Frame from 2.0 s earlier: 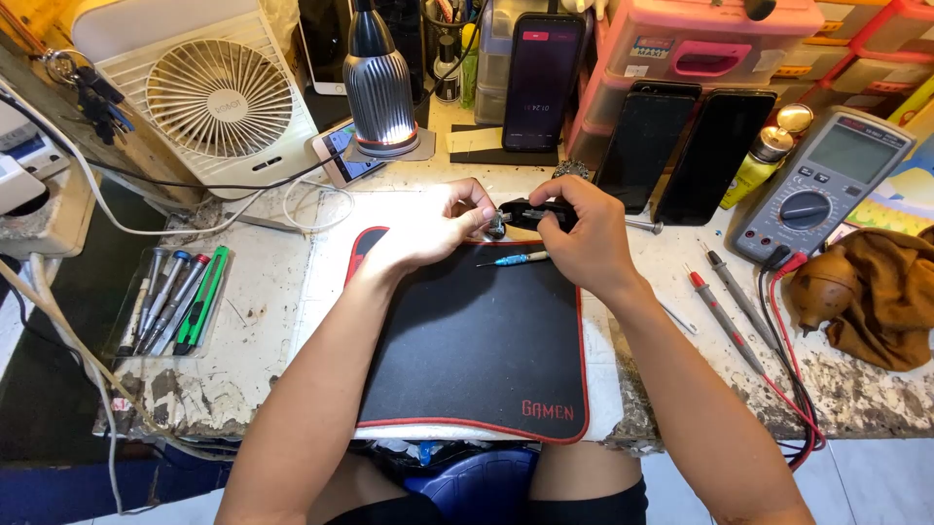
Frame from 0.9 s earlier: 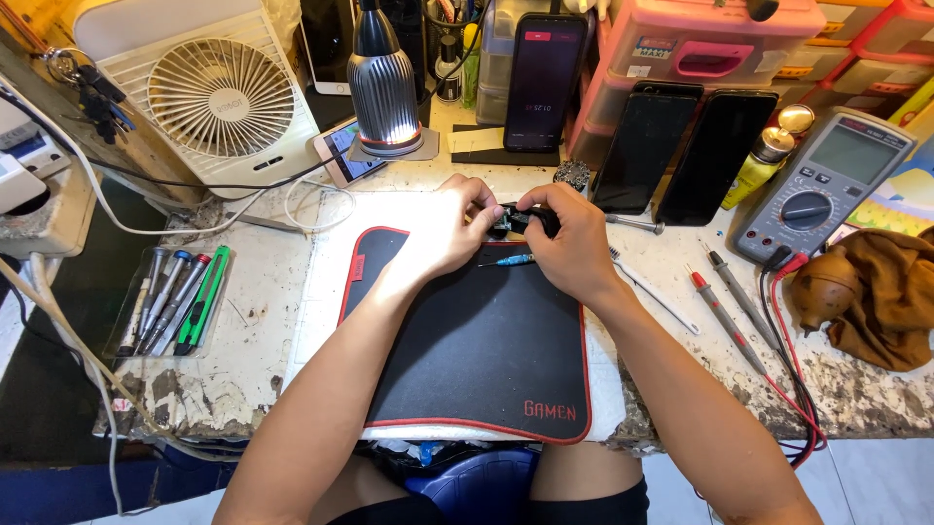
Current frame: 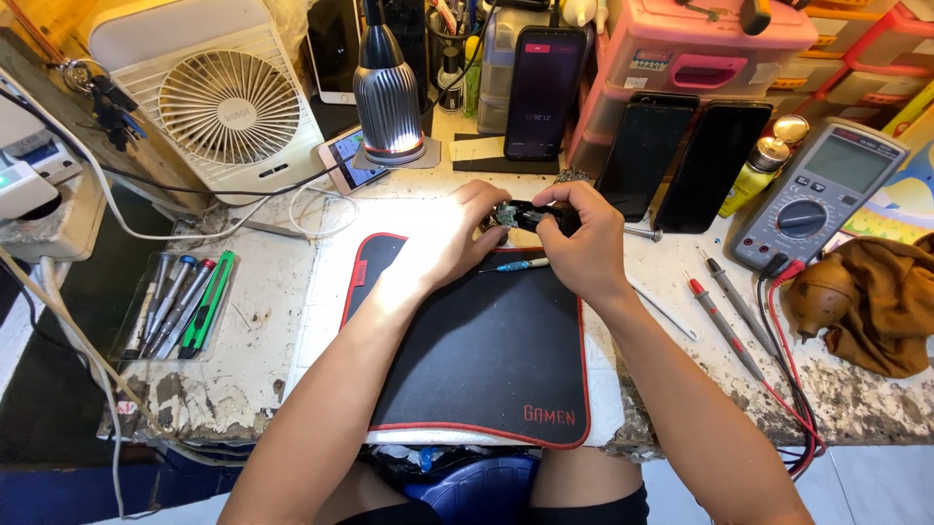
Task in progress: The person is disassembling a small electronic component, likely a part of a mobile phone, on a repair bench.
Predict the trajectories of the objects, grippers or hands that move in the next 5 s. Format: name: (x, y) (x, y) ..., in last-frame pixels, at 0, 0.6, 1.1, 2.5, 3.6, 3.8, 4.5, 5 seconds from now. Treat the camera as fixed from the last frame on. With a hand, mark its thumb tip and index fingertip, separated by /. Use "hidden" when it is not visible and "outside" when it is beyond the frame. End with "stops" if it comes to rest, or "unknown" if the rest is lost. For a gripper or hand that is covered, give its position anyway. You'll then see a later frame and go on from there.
left hand: (502, 231)/(511, 198) (507, 230)/(516, 204) (504, 228)/(512, 203) (505, 224)/(512, 199) (505, 230)/(509, 213) (504, 229)/(508, 211) (506, 231)/(512, 208) (513, 214)/(510, 200)

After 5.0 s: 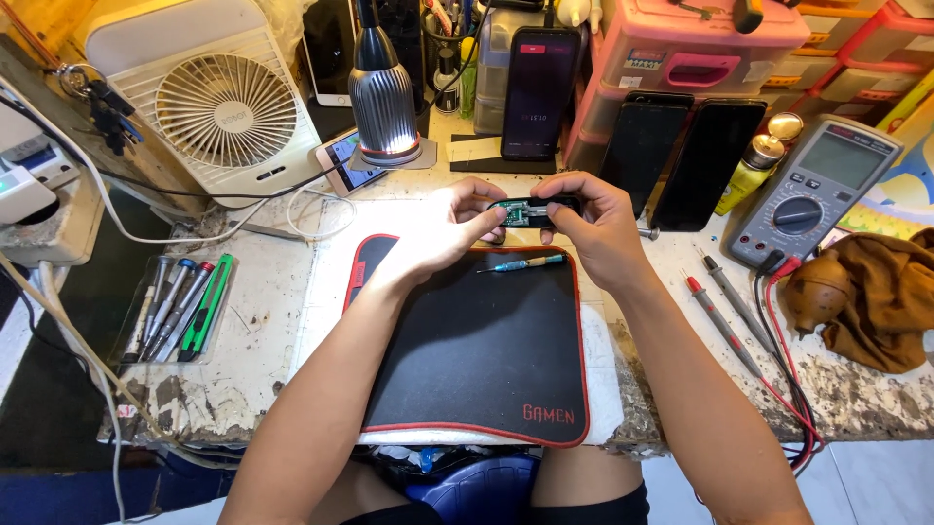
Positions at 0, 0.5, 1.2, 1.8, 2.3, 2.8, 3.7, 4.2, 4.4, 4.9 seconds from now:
black device body with green circuit board: (534, 213) (534, 211) (528, 216) (540, 230) (539, 233) (540, 231) (537, 221) (526, 209) (518, 212) (512, 219)
right hand: (548, 207)/(541, 194) (548, 205)/(543, 195) (538, 216)/(527, 194) (554, 201)/(537, 200) (567, 200)/(566, 188) (573, 195)/(562, 181) (574, 179)/(541, 187) (541, 209)/(532, 186) (532, 216)/(528, 192) (525, 224)/(511, 193)

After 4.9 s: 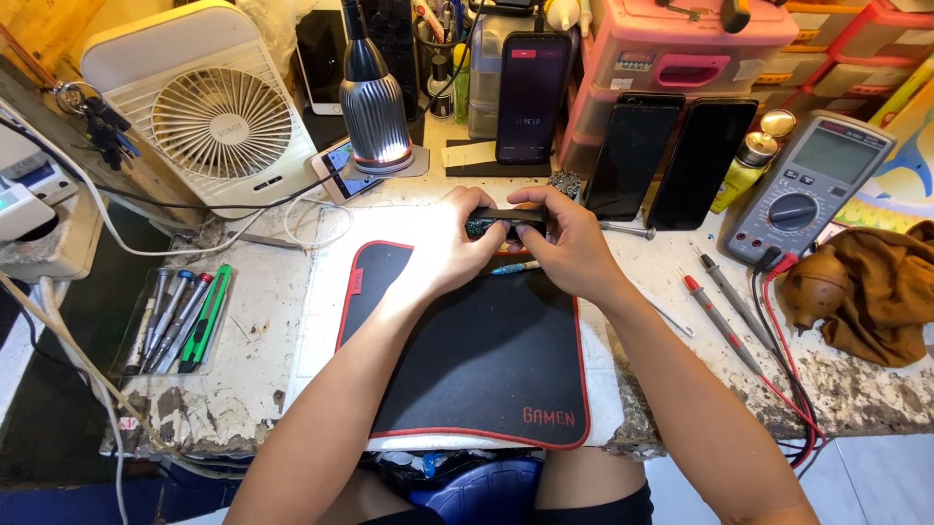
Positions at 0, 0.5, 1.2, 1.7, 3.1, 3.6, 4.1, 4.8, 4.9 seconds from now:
black device body with green circuit board: (508, 223) (529, 241) (526, 243) (523, 238) (523, 225) stops
left hand: (500, 224)/(495, 217) (525, 244)/(504, 237) (534, 251)/(508, 234) (503, 238)/(513, 223) (489, 219)/(501, 202) stops
right hand: (520, 228)/(506, 197) (552, 190)/(514, 205) (546, 198)/(517, 201) (532, 209)/(516, 207) (527, 222)/(520, 198) (529, 225)/(518, 200) (530, 226)/(525, 185) stops

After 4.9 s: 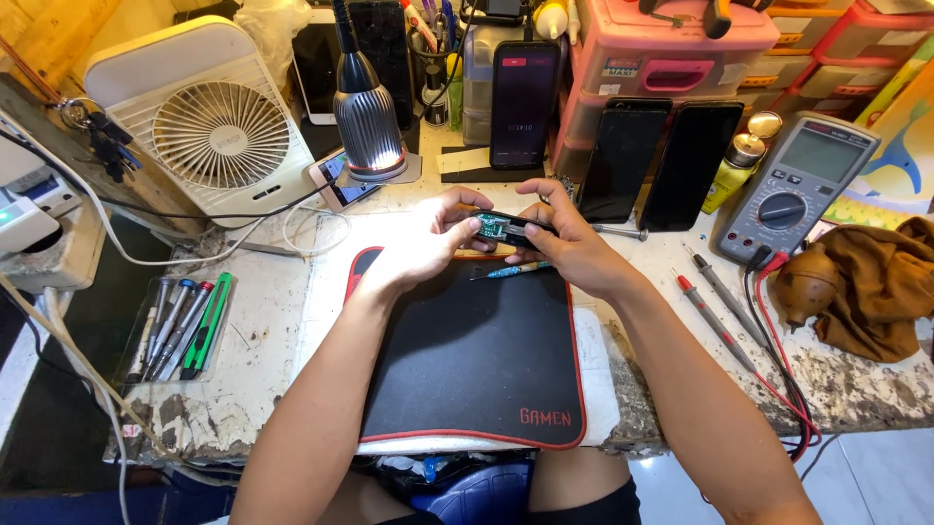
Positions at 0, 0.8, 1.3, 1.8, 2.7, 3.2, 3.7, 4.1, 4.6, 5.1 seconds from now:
black device body with green circuit board: (511, 230) (510, 230) (507, 230) (503, 214) (453, 197) (463, 210) (459, 212) (471, 224) (459, 223) (472, 228)
black plastic device cover: hidden hidden hidden (482, 244) (489, 231) (503, 227) (503, 192) (506, 218) (501, 223) (498, 209)
left hand: (479, 221)/(493, 202) (481, 221)/(494, 202) (473, 215)/(486, 200) (473, 195)/(484, 177) (422, 170)/(422, 151) (438, 175)/(448, 160) (442, 169)/(454, 170) (462, 184)/(471, 189) stops
right hand: (527, 226)/(517, 190) (524, 224)/(505, 197) (523, 238)/(497, 206) (525, 235)/(525, 172) (478, 243)/(497, 229) (504, 255)/(514, 226) (510, 220)/(514, 185) (498, 244)/(496, 202) (502, 232)/(494, 205) (521, 243)/(496, 192)

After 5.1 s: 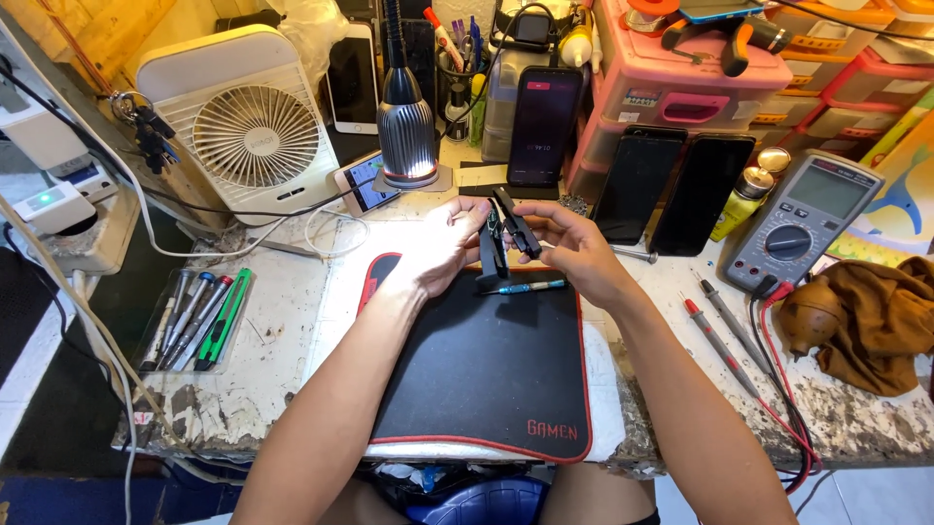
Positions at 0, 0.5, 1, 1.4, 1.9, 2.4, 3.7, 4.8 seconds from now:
black plastic device cover: (517, 223) (519, 229) (512, 233) (511, 234) (519, 229) (512, 238) (504, 236) (489, 225)
left hand: (491, 196)/(494, 206) (499, 197)/(494, 199) (498, 194)/(491, 200) (494, 196)/(488, 203) (497, 192)/(491, 202) (501, 196)/(491, 204) (483, 195)/(490, 186) (469, 189)/(484, 185)
right hand: (537, 257)/(515, 207) (519, 241)/(523, 205) (514, 246)/(516, 208) (514, 245)/(515, 208) (529, 233)/(516, 206) (516, 244)/(515, 210) (505, 250)/(510, 215) (481, 252)/(483, 223)

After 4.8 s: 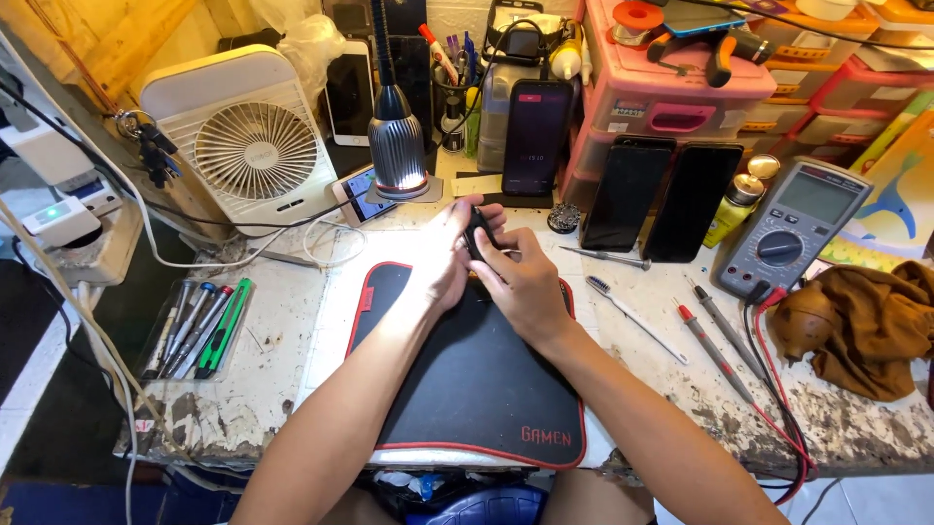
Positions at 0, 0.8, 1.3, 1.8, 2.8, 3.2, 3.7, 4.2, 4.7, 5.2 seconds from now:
black device body with green circuit board: (477, 238) (506, 217) (505, 219) (496, 219) (509, 231) (504, 224) (500, 220) (500, 229) (513, 234) (515, 232)
black plastic device cover: (483, 235) (499, 222) hidden hidden hidden hidden (491, 223) (489, 232) stops
left hand: (463, 200)/(478, 195) (492, 218)/(496, 191) (517, 234)/(513, 199) (506, 220)/(503, 218) (509, 221)/(511, 242) (504, 234)/(503, 207) (488, 211)/(496, 213) (511, 229)/(502, 221) (508, 237)/(501, 214) (501, 235)/(503, 213)
right hand: (475, 261)/(476, 232) (494, 243)/(515, 216) (504, 248)/(521, 221) (500, 248)/(513, 229) (508, 250)/(513, 249) (503, 251)/(520, 232) (500, 250)/(517, 223) (512, 241)/(511, 232) (510, 247)/(510, 219) (513, 243)/(514, 217)

